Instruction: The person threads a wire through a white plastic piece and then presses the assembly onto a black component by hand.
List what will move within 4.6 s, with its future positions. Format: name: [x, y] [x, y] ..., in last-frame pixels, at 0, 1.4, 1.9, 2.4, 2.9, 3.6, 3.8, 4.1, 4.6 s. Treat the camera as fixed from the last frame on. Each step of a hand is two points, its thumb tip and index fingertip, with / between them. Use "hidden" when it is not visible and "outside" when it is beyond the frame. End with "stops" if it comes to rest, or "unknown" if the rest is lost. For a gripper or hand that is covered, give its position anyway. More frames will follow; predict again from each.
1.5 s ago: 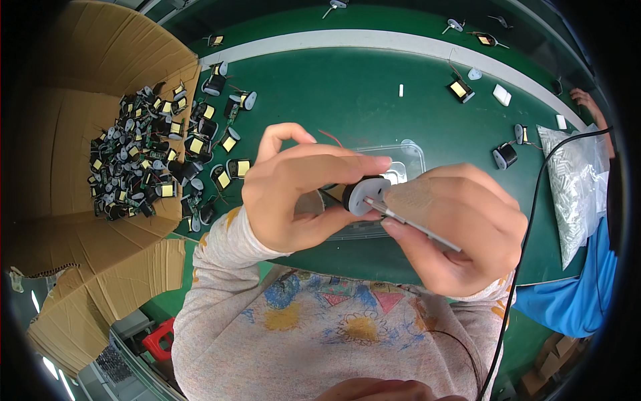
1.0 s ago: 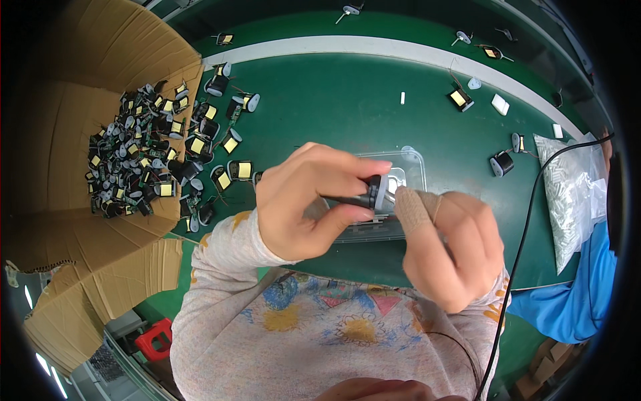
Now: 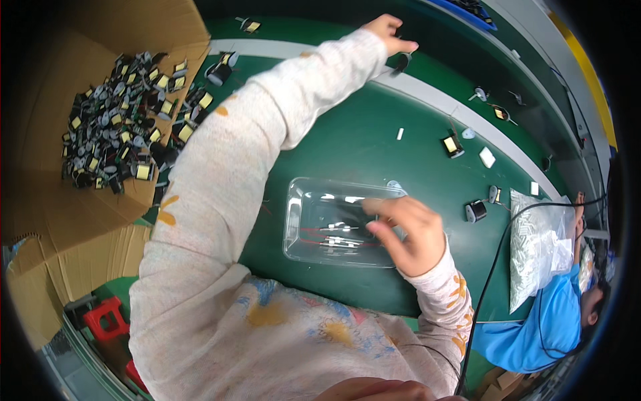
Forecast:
black component with grey cap: [401, 63] [507, 132] stops
black component with grey cap: hidden [348, 127] [358, 197] [366, 191] [375, 200] [372, 205] stops
white stick with red wires: hidden [415, 157] [412, 189] [468, 206] [449, 231] [420, 255] [415, 256] stops
left hand: [418, 53]/[404, 31] [358, 154]/[360, 116] [356, 225]/[372, 192] [367, 234]/[389, 193] [374, 221]/[383, 180] [368, 218]/[378, 185] [367, 217]/[376, 187] [370, 215]/[379, 185] [371, 214]/[378, 185]
right hand: [381, 226]/[378, 204] [429, 177]/[429, 169] [416, 207]/[430, 179] [450, 212]/[466, 193] [433, 234]/[456, 224] [416, 254]/[434, 241] [410, 254]/[429, 242] stops

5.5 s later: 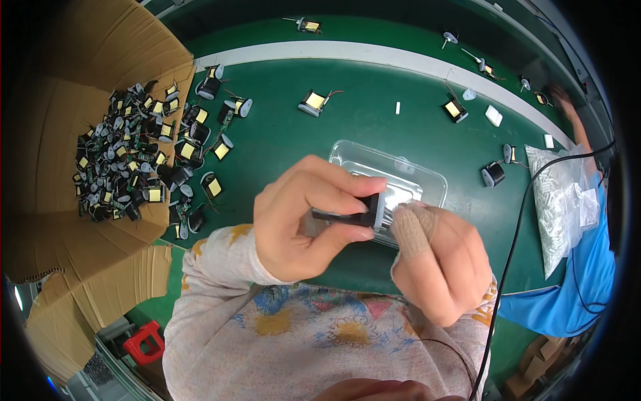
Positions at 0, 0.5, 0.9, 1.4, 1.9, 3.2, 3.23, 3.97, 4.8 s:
black component with grey cap: [359, 213] [347, 205] [367, 124] [368, 31] stops
white stick with red wires: [389, 214] [393, 203] [411, 125] hidden hidden hidden hidden hidden hidden
black component with grey cap: [314, 102] [314, 102] [314, 102] [314, 102] [311, 82] [363, 208] [364, 205] [360, 191] [386, 192]
white stick with red wires: hidden hidden hidden hidden hidden [391, 178] [390, 179] [417, 172] [474, 223]
clear plastic tray: [386, 197] [386, 197] [386, 197] [372, 200] [386, 204] stops
left hand: [364, 233]/[348, 208] [375, 221]/[355, 189] [384, 122]/[378, 104] [344, 88]/[347, 67] [317, 89]/[320, 76] [357, 229]/[372, 197] [358, 227]/[373, 195] [364, 224]/[380, 186] [391, 215]/[391, 167]
right hand: [409, 242]/[412, 208] [406, 224]/[399, 190] [407, 151]/[435, 90] [380, 204]/[385, 144] [398, 210]/[386, 194] [418, 196]/[400, 146] [411, 205]/[389, 150] [409, 192]/[421, 136] [459, 228]/[485, 212]

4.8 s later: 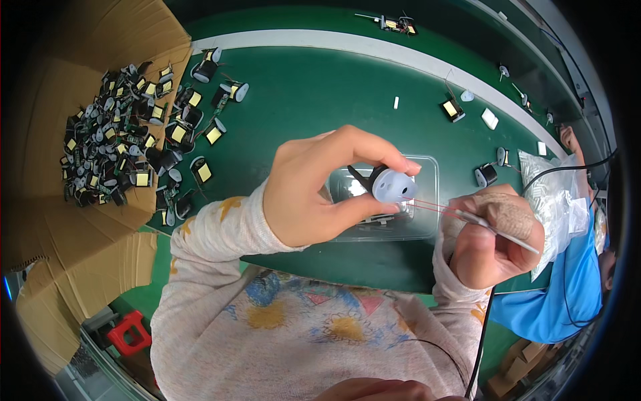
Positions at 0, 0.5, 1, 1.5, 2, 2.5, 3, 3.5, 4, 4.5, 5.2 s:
black component with grey cap: [388, 184] [381, 191] [377, 191] [374, 192] [371, 195] [369, 192] [373, 208] [377, 123] [368, 47] [359, 8] [359, 8]
white stick with red wires: [477, 221] [440, 244] [420, 238] [415, 239] [425, 218] [399, 195] [412, 159] [420, 131] [395, 51] [369, 0] [369, 0]
white stick with red wires: hidden hidden hidden hidden hidden hidden hidden hidden [377, 217] [352, 199] [362, 182]
bunch of black components: hidden hidden hidden hidden hidden hidden hidden hidden hidden [143, 105] [303, 123]
left hand: [390, 209]/[395, 160] [381, 207]/[389, 173] [370, 198]/[384, 174] [376, 203]/[384, 172] [373, 200]/[383, 170] [371, 205]/[365, 187] [378, 216]/[372, 198] [391, 128]/[388, 106] [328, 10]/outside [159, 98]/[145, 92] [247, 63]/[246, 55]
right hand: [462, 225]/[487, 211] [431, 244]/[454, 232] [412, 242]/[441, 238] [408, 241]/[438, 248] [410, 224]/[426, 204] [428, 248]/[433, 193] [414, 255]/[415, 203] [434, 142]/[437, 110] [391, 223]/[377, 200] [373, 201]/[363, 192] [379, 183]/[373, 176]

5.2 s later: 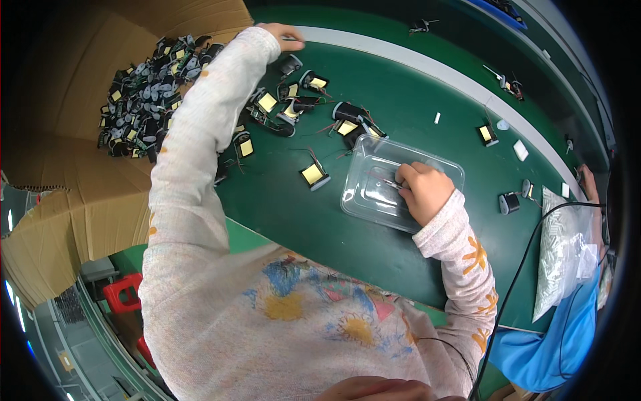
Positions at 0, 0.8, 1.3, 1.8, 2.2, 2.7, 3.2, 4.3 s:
black component with grey cap: [288, 40] [377, 61] [416, 160] [422, 186] [429, 177] [433, 169] stops
white stick with red wires: [395, 184] [435, 165] [468, 155] [472, 181] [519, 188] [487, 218] [476, 221] [464, 226]
left hand: [307, 55]/[306, 47] [374, 80]/[383, 46] [411, 186]/[428, 148] [410, 222]/[434, 180] [425, 208]/[446, 171] [430, 182]/[450, 150] [431, 179]/[446, 149] [429, 179]/[445, 146]
right hand: [411, 188]/[406, 181] [447, 175]/[454, 168] [488, 174]/[492, 151] [462, 187]/[487, 150] [512, 200]/[528, 180] [461, 224]/[493, 210] [455, 224]/[493, 209] [447, 231]/[480, 220]

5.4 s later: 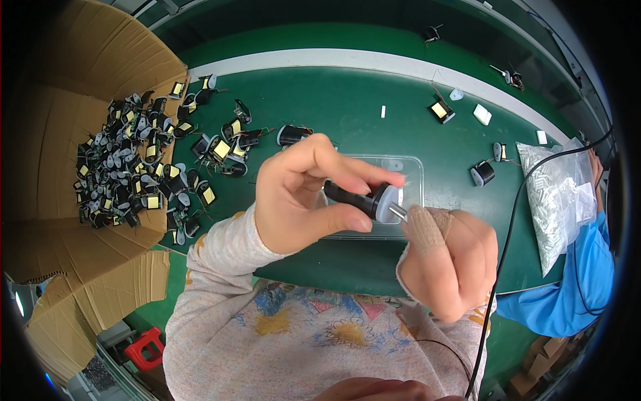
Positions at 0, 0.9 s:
left hand: [371, 243]/[345, 188] [378, 244]/[345, 208]
right hand: [411, 244]/[419, 210] [407, 239]/[401, 198]

